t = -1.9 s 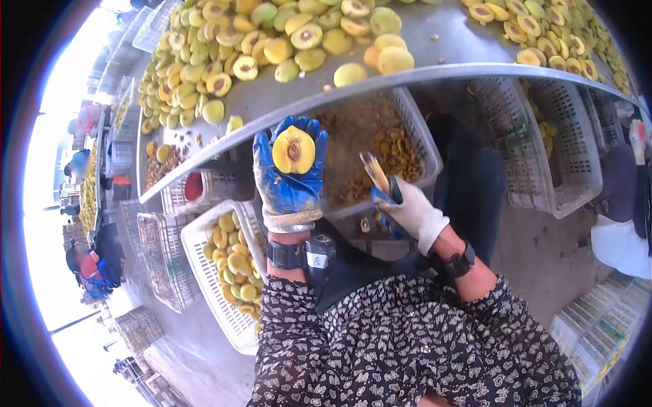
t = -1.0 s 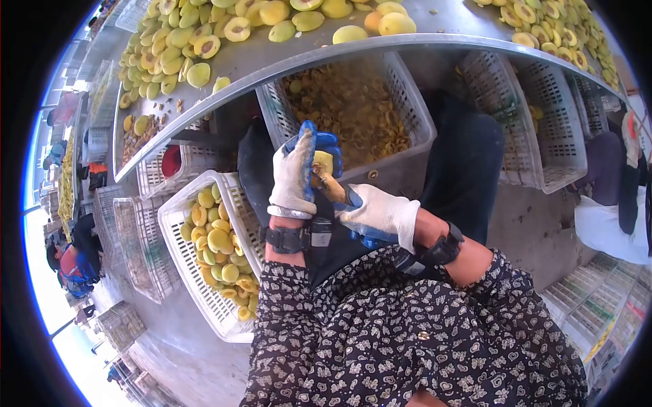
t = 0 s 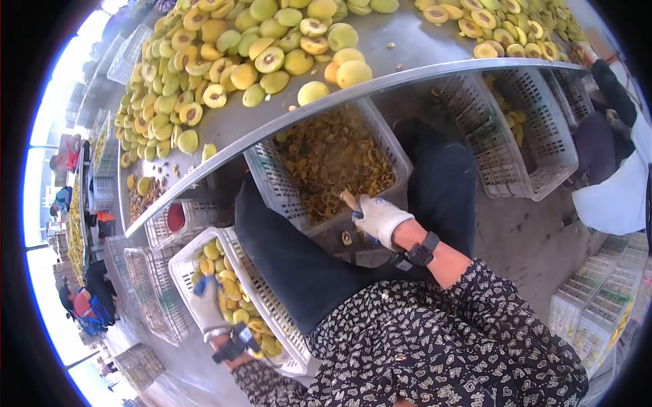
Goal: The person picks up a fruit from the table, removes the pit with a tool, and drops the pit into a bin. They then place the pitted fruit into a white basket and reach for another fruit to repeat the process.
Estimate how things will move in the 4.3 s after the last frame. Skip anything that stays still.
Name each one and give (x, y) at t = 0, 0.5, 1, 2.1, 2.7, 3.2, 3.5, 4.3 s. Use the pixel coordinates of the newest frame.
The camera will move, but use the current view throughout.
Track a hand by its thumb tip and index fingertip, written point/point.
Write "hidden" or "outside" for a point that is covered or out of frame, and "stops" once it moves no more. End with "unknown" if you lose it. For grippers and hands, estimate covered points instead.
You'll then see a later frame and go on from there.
wooden-handled pitting tool: (349, 199) (358, 195) (355, 190) (307, 222) (311, 225) (315, 240) (308, 252) (286, 238)
yellow peach half: (354, 74) (355, 59) (263, 117) (289, 210) (299, 214) (313, 226) (315, 225) (293, 207)
left hand: (214, 280)/(208, 277) (370, 67)/(337, 57) (235, 113)/(258, 100) (251, 204)/(271, 186) (271, 200)/(282, 191) (300, 201)/(314, 203) (288, 210)/(295, 207) (250, 201)/(259, 200)
right hand: (359, 214)/(365, 210) (365, 213)/(371, 210) (360, 209)/(367, 210) (315, 248)/(328, 234) (320, 251)/(330, 238) (328, 250)/(324, 258) (316, 265)/(319, 271) (307, 246)/(298, 266)

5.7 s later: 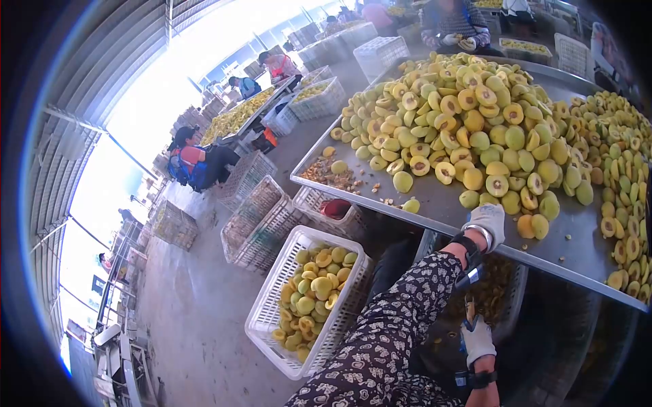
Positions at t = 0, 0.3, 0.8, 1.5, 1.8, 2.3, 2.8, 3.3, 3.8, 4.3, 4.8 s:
wooden-handled pitting tool: (470, 308) (476, 308) (475, 308) (470, 307) (436, 300) (426, 305) (425, 317) (431, 315) (462, 305) (473, 309) (485, 307)
pale yellow-green peach half: (496, 225) (496, 225) (469, 235) (421, 250) (412, 275) (420, 288) (427, 298) (435, 301) (371, 269) hidden hidden
golden peach half: (540, 226) (540, 226) (540, 226) (540, 226) (540, 226) (540, 226) (540, 226) (540, 226) (540, 226) (540, 226) (522, 208)
left hand: (500, 231)/(495, 219) (488, 217)/(476, 209) (511, 233)/(508, 213) (411, 236)/(429, 234) (394, 258)/(418, 256) (408, 269)/(429, 265) (423, 276)/(434, 285) (437, 278)/(447, 290) (385, 270)/(382, 256) (473, 227)/(475, 203) (527, 217)/(528, 204)
right hand: (465, 326)/(472, 323) (468, 322)/(474, 320) (466, 323)/(473, 323) (458, 320)/(460, 322) (425, 324)/(438, 317) (417, 325)/(430, 320) (412, 331)/(413, 337) (431, 329)/(417, 337) (454, 321)/(453, 324) (468, 324)/(469, 328) (474, 318)/(476, 319)

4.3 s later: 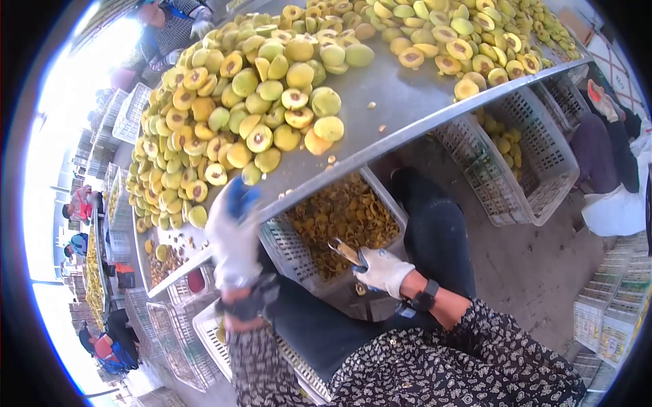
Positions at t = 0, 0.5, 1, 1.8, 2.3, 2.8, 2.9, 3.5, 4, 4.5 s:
wooden-handled pitting tool: (346, 251) (353, 240) (310, 266) (316, 290) (318, 303) (347, 263) (347, 266) (350, 253) (318, 259) (307, 285)
golden peach half: (328, 128) (292, 135) (271, 262) (302, 277) (318, 285) (229, 329) hidden hidden hidden hidden
orange peach half: (317, 142) (317, 142) (317, 142) (317, 142) (317, 142) (317, 142) (317, 142) (315, 149) (275, 262) (287, 279)
left hand: (253, 208)/(236, 186) (300, 139)/(292, 127) (238, 258)/(264, 239) (276, 261)/(302, 263) (304, 258)/(320, 269) (213, 319)/(218, 312) (208, 330)/(207, 328) (323, 152)/(302, 142) (240, 256)/(262, 234) (254, 268)/(276, 252)
right hand: (356, 268)/(364, 265) (354, 259)/(359, 256) (321, 292)/(329, 279) (331, 302)/(334, 297) (329, 312)/(331, 322) (352, 277)/(358, 273) (355, 278)/(362, 275) (360, 269)/(367, 265) (327, 283)/(335, 275) (328, 301)/(329, 292)

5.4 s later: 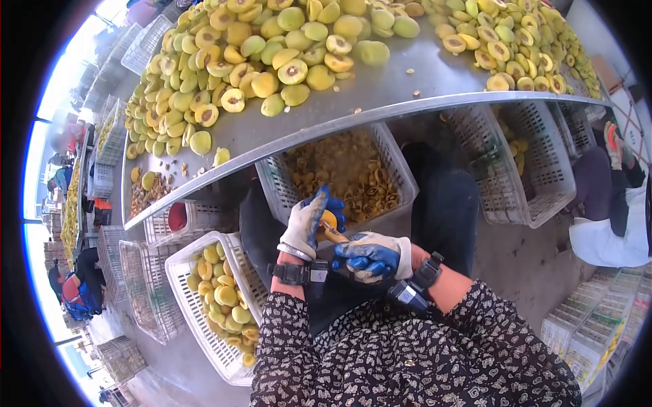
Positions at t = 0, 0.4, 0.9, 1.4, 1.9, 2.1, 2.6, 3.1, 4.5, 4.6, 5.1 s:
wooden-handled pitting tool: (335, 236) (337, 215) (315, 222) (317, 243) (354, 211) (346, 192) (320, 179) (279, 193) (311, 238) (309, 237) (309, 229)
orange peach half: (327, 222) (304, 197) (305, 202) (278, 210) hidden hidden hidden hidden hidden hidden hidden
green-yellow peach half: (201, 141) (201, 141) (201, 141) (201, 141) (201, 141) (202, 141) (192, 159) (262, 193) (301, 222) (301, 222) (297, 219)
left hand: (326, 188)/(334, 202) (280, 177)/(303, 174) (285, 182)/(294, 176) (246, 196)/(258, 186) (168, 249)/(165, 249) (195, 151)/(182, 152) (169, 154)/(182, 139) (226, 180)/(244, 161) (273, 203)/(288, 198) stops
right hand: (341, 248)/(345, 255) (348, 231)/(341, 244) (324, 246)/(333, 239) (328, 258)/(327, 267) (357, 230)/(365, 224) (346, 212)/(353, 211) (320, 198)/(328, 194) (282, 215)/(295, 209) (326, 258)/(329, 250) (324, 259)/(327, 250) (322, 249)/(326, 242)

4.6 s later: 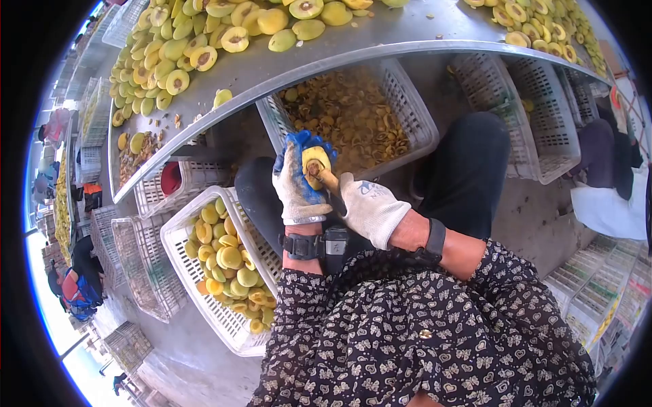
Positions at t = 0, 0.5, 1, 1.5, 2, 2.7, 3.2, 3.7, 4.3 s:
wooden-handled pitting tool: (328, 179) (328, 170) (327, 178) (337, 191) (346, 194) (365, 153) (371, 151) (355, 146) (304, 157)
green-yellow peach half: (316, 165) (310, 161) (318, 163) (336, 175) (352, 178) hidden hidden hidden hidden
yellow-green peach half: (177, 82) (177, 82) (177, 82) (177, 82) (177, 82) (177, 82) (175, 80) (169, 103) (285, 145)
left hand: (290, 140)/(305, 135) (285, 141)/(301, 135) (296, 142)/(307, 139) (325, 141)/(336, 147) (345, 151)/(349, 153) (189, 239)/(188, 235) (180, 78)/(158, 82) (156, 103)/(169, 88) (245, 137)/(278, 115)
right hand: (347, 202)/(350, 193) (344, 191)/(347, 184) (339, 201)/(343, 197) (346, 201)/(349, 210) (359, 197)/(351, 219) (370, 167)/(377, 157) (374, 167)/(382, 163) (355, 163)/(365, 161) (322, 181)/(329, 166)

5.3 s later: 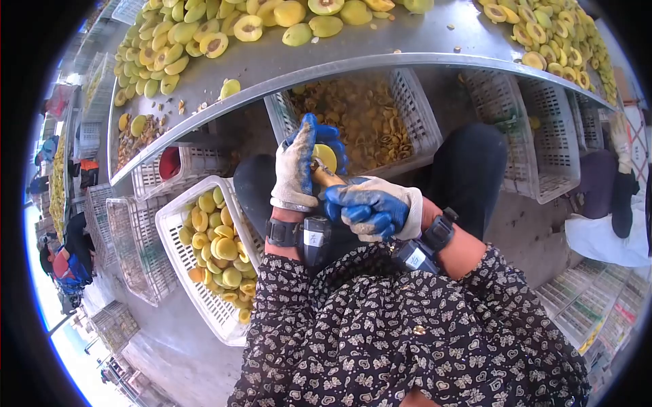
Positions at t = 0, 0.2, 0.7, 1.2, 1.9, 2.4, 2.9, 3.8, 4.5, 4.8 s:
wooden-handled pitting tool: (327, 178) (329, 166) (354, 149) (361, 154) (365, 154) (360, 145) (332, 166) (352, 197) (370, 151) (372, 164)
yellow-green peach half: (323, 159) (319, 143) (300, 138) hidden hidden hidden hidden hidden hidden hidden
yellow peach half: (213, 45) (213, 45) (213, 45) (213, 45) (232, 57) (283, 133) (311, 150) (338, 178) (260, 168) hidden
left hand: (310, 118)/(330, 132) (295, 111)/(322, 112) (267, 112)/(291, 107) (173, 186)/(164, 186) (236, 52)/(225, 49) (239, 124)/(266, 102) (274, 129)/(305, 123) (338, 134)/(349, 151) (229, 146)/(248, 132) (183, 188)/(173, 187)
right hand: (337, 192)/(335, 208) (347, 180)/(340, 201) (366, 166)/(357, 189) (361, 169)/(367, 170) (367, 172)/(374, 174) (361, 171)/(373, 165) (350, 195)/(356, 180) (360, 217)/(361, 223) (375, 171)/(380, 174) (380, 178)/(385, 173)

